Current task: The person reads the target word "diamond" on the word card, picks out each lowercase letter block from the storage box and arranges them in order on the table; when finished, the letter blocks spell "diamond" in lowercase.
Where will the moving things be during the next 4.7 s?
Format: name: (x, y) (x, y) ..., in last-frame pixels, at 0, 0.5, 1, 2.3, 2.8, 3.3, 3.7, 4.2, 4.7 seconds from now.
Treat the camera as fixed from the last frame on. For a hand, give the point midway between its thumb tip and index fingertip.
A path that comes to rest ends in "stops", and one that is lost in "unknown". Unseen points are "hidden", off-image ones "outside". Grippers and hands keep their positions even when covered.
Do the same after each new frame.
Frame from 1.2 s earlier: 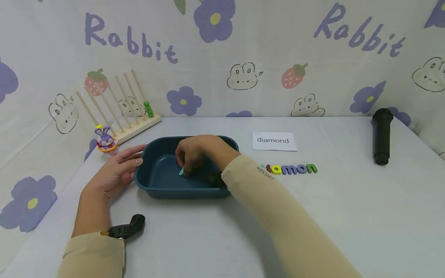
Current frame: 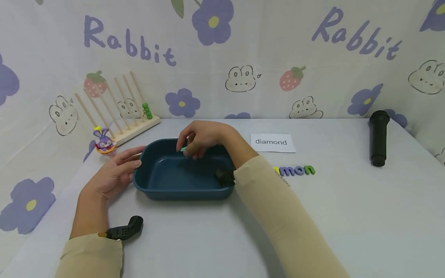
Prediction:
teal lowercase letter d block: (184, 149) (192, 138) (207, 136) (276, 134) (300, 143) (315, 150) (321, 163) (321, 167) (321, 168)
right hand: (190, 151) (196, 141) (212, 138) (276, 137) (298, 145) (311, 151) (316, 161) (316, 166) (315, 167)

